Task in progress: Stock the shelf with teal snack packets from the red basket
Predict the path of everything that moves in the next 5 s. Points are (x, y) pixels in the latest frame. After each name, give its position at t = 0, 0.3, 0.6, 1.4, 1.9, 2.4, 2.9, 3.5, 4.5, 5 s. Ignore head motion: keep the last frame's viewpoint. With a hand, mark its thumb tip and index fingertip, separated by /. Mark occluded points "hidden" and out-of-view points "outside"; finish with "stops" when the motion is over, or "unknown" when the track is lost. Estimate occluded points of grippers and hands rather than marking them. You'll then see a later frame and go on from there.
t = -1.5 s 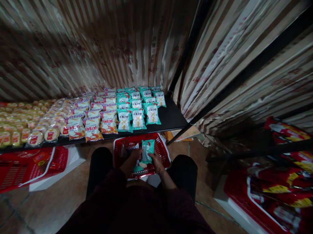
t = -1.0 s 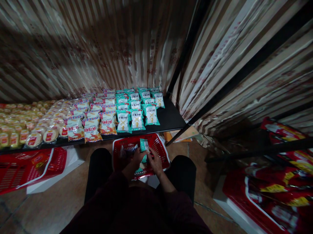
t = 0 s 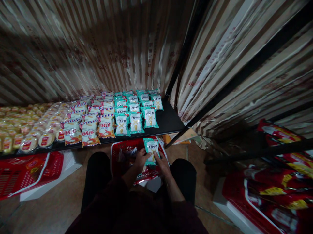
teal snack packet: (152, 151) (157, 150) (161, 146) (169, 130) (169, 125) (168, 116) (166, 110) (163, 109) stops
left hand: (153, 153)/(151, 149) (158, 153)/(156, 149) (162, 149)/(160, 146) (170, 131)/(166, 130) (169, 126)/(166, 125) (167, 126)/(164, 119) (165, 121)/(163, 114) (165, 121)/(162, 113) (166, 121)/(166, 112) (165, 114)/(164, 106)
right hand: (154, 152)/(154, 150) (159, 150)/(158, 148) (163, 147)/(162, 145) (172, 133)/(172, 128) (172, 125)/(172, 122) (170, 116)/(171, 114) (168, 111)/(168, 110) (164, 111)/(165, 107) (168, 106)/(165, 105) (165, 98)/(161, 97)

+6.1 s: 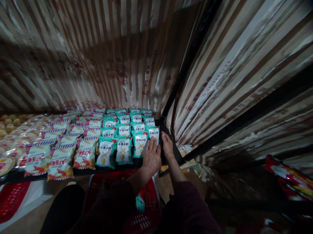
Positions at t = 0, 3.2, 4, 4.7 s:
teal snack packet: hidden (132, 190) (124, 192) (125, 191)
left hand: (160, 156)/(160, 146) (117, 201)/(120, 197) (129, 192)/(127, 190) (127, 192)/(126, 192)
right hand: (163, 135)/(161, 132) (136, 191)/(135, 189) (131, 191)/(132, 187) (125, 198)/(126, 192)

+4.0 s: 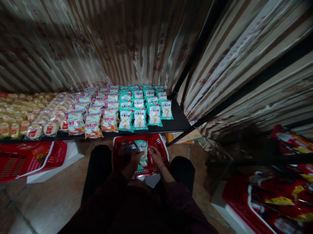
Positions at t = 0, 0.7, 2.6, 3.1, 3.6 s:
teal snack packet: (142, 150) (143, 149) (140, 153) (144, 154) (149, 151)
right hand: (148, 148)/(148, 147) (145, 152)/(144, 149) (144, 155)/(144, 152) (146, 154)/(145, 151) (152, 153)/(151, 152)

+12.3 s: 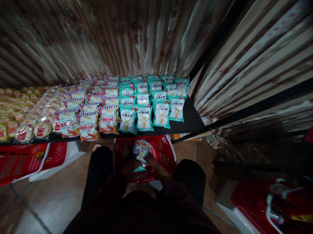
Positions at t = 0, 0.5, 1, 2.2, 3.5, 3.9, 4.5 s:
teal snack packet: (142, 153) (144, 157) (148, 155) (159, 152) (151, 153) (151, 154) (163, 154)
left hand: (140, 164)/(141, 157) (144, 155)/(143, 156) unknown

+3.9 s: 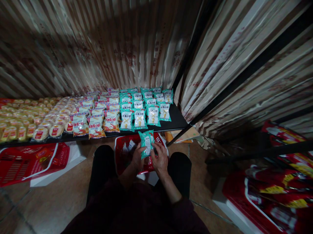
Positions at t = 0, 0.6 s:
teal snack packet: (146, 144) (155, 143)
right hand: (153, 150)/(151, 144) (152, 150)/(159, 142)

